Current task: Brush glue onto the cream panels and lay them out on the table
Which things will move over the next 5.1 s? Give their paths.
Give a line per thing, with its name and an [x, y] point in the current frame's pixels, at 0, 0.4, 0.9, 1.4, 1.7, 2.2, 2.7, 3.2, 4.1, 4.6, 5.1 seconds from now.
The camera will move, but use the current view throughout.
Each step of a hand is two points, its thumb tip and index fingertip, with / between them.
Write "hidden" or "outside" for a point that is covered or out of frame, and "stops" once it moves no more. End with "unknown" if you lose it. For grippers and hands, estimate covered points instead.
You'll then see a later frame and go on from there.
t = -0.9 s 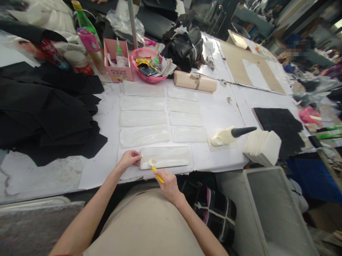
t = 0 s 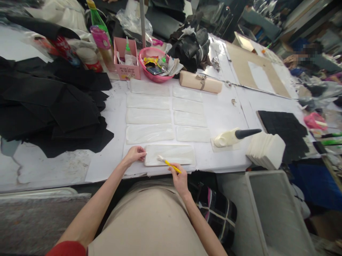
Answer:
yellow-handled glue brush: [169, 164] [191, 163] [196, 160] [196, 170] [195, 169] [187, 169] [184, 160] [182, 159] [200, 161] stops
right hand: [172, 168]/[170, 165] [191, 164]/[189, 162] [197, 162]/[196, 159] [197, 172]/[194, 168] [195, 171]/[193, 168] [189, 173]/[186, 169] [183, 166]/[180, 162] [183, 164]/[180, 160] [195, 166]/[193, 159] stops

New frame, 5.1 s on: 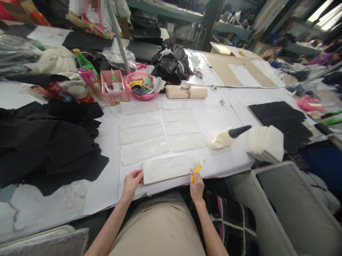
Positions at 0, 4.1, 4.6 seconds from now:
yellow-handled glue brush: [198, 169] [230, 151] [230, 162]
cream rectangular panel: [167, 169] [207, 105] [207, 105]
right hand: [194, 176]/[190, 169] [231, 152]/[229, 150] [233, 161]/[231, 161]

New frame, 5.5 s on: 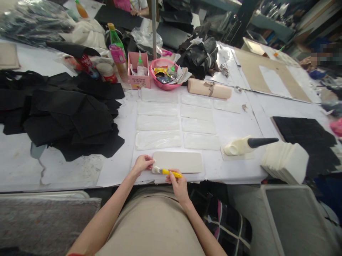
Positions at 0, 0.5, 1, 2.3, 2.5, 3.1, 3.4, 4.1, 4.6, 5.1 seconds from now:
yellow-handled glue brush: [167, 172] [213, 178] [171, 172] [166, 169] [177, 165] [170, 159] [166, 161] [187, 163] [196, 163] [197, 166]
right hand: [171, 173]/[168, 171] [217, 179]/[215, 176] [174, 174]/[171, 171] [171, 170]/[168, 167] [178, 167]/[176, 164] [172, 160]/[170, 159] [167, 161]/[166, 161] [189, 165]/[187, 162] [201, 164]/[199, 162] [195, 170]/[192, 166]

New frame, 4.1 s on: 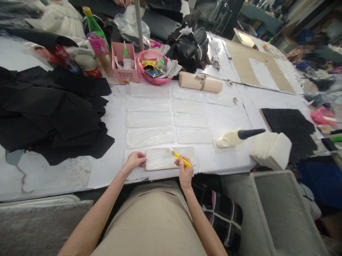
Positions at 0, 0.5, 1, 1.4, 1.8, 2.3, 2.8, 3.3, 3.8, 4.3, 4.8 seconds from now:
yellow-handled glue brush: [180, 158] [190, 157] [190, 160] [217, 159] [230, 148] [230, 153] [190, 162] [205, 164] [186, 161] [170, 163] [200, 164]
right hand: [182, 160]/[180, 157] [193, 158]/[192, 157] [188, 164]/[185, 160] [217, 161]/[215, 157] [230, 148]/[226, 147] [231, 155]/[228, 153] [194, 162]/[190, 160] [208, 165]/[206, 163] [187, 164]/[184, 160] [169, 167]/[166, 163] [200, 168]/[198, 164]

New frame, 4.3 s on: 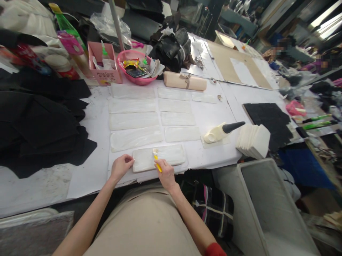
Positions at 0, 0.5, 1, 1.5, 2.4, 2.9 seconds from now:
yellow-handled glue brush: [157, 161] [187, 159] [185, 156] [162, 176] [201, 169] [202, 163]
left hand: [133, 160]/[132, 161] [134, 160]/[132, 161] [134, 161]/[132, 161] [134, 161]/[133, 161] [138, 164]/[135, 165] [142, 163]/[135, 164]
right hand: [156, 165]/[154, 162] [188, 164]/[185, 160] [186, 159]/[183, 156] [161, 181]/[158, 177] [201, 173]/[199, 169] [202, 167]/[200, 163]

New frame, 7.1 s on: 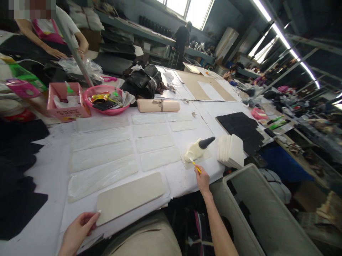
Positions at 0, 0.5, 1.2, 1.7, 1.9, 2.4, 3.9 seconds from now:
yellow-handled glue brush: [196, 166] [201, 170] [119, 200] [127, 193] [154, 186] [126, 195] [104, 226]
right hand: [196, 168]/[194, 165] [204, 167]/[202, 170] [121, 201]/[121, 198] [127, 192]/[129, 189] [155, 185]/[157, 183] [128, 195]/[129, 192] [105, 234]/[99, 232]

